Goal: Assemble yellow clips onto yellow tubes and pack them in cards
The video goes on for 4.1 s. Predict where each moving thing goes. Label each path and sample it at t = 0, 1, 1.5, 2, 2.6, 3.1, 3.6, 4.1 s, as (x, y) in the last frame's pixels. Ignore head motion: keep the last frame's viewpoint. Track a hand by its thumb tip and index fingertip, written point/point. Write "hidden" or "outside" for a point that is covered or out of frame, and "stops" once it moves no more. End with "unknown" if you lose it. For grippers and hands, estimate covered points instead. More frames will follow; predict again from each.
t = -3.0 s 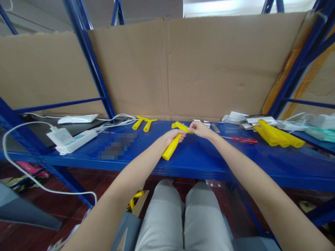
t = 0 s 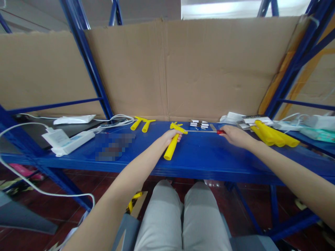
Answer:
yellow T-shaped scraper handle: (173, 142) (173, 141) (170, 139) (161, 128) stops
red-handled screwdriver: (214, 132) (213, 130) (211, 125) (199, 125) (201, 129) stops
left hand: (181, 134)/(183, 132) (181, 131)/(181, 128) (179, 129)/(178, 128) (168, 121)/(168, 124) (170, 122)/(171, 121) (171, 119)/(171, 118) (171, 120)/(172, 115) (171, 120)/(173, 114)
right hand: (220, 133)/(218, 133) (223, 130)/(220, 132) (222, 125)/(219, 125) (204, 128)/(203, 124) (204, 133)/(205, 132) stops

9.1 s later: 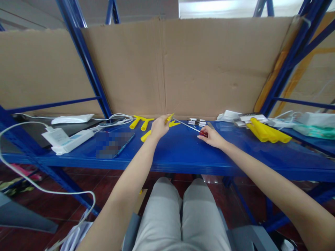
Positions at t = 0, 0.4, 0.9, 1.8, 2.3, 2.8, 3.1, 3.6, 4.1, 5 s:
yellow T-shaped scraper handle: (158, 127) (157, 128) (156, 128) (153, 133) stops
red-handled screwdriver: (197, 130) (196, 130) (196, 130) (193, 135) stops
left hand: (168, 121)/(171, 115) (167, 121)/(170, 115) (169, 119)/(170, 115) (165, 128)/(164, 130) (165, 128)/(165, 131) (166, 128)/(164, 131) (166, 128)/(165, 130) (166, 128)/(165, 130) (167, 127)/(165, 128) (167, 126)/(165, 126)
right hand: (198, 135)/(199, 133) (198, 133)/(198, 135) (198, 134)/(199, 134) (196, 137)/(197, 137) stops

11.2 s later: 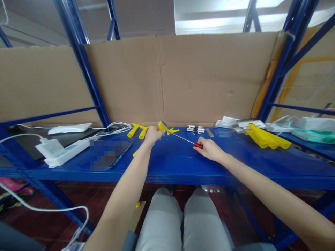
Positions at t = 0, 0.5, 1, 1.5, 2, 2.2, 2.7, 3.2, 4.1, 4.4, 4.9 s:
yellow T-shaped scraper handle: (150, 139) (150, 139) (150, 138) (151, 139) (151, 139) (151, 139) (161, 140) (169, 146) stops
red-handled screwdriver: (193, 143) (193, 143) (193, 143) (194, 142) (193, 143) (193, 144) (205, 140) (213, 136) (207, 132) stops
left hand: (163, 132)/(163, 135) (164, 132)/(164, 135) (164, 131)/(163, 134) (165, 133)/(165, 136) (165, 133)/(164, 136) (165, 133)/(165, 136) (176, 133)/(177, 133) (181, 136)/(181, 136) (178, 137)/(176, 138) stops
right hand: (195, 147)/(197, 146) (195, 146)/(197, 148) (194, 147)/(198, 147) (196, 145)/(198, 149) (194, 147)/(198, 148) (194, 146)/(198, 149) (208, 142)/(210, 146) (213, 138)/(219, 138) (209, 133)/(214, 132) (209, 134)/(214, 137) (211, 134)/(212, 132)

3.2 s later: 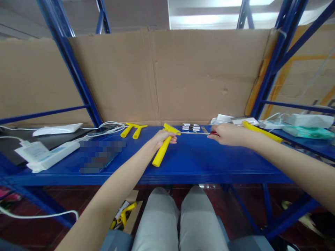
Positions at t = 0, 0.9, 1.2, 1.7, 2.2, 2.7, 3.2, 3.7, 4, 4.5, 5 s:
yellow T-shaped scraper handle: (164, 145) (163, 146) (163, 146) (163, 147) (163, 147) (163, 146) (163, 146) (163, 145) (162, 145) (154, 136) (153, 134)
red-handled screwdriver: (208, 134) (203, 130) (203, 131) (203, 131) (203, 132) (203, 132) (203, 130) (202, 129) (201, 130) (191, 125) (190, 126)
left hand: (176, 135)/(176, 135) (173, 136)/(171, 137) (173, 135)/(171, 137) (173, 136)/(171, 137) (173, 136)/(172, 137) (173, 136)/(172, 137) (173, 136)/(171, 137) (172, 135)/(171, 136) (171, 135)/(170, 136) (161, 123)/(160, 127) (160, 120)/(158, 127)
right hand: (208, 136)/(214, 136) (204, 132)/(209, 130) (204, 132)/(210, 136) (206, 133)/(207, 130) (204, 132)/(209, 135) (205, 134)/(210, 134) (207, 131)/(209, 131) (207, 130)/(209, 128) (204, 132)/(206, 128) (195, 128)/(196, 124) (196, 130)/(196, 128)

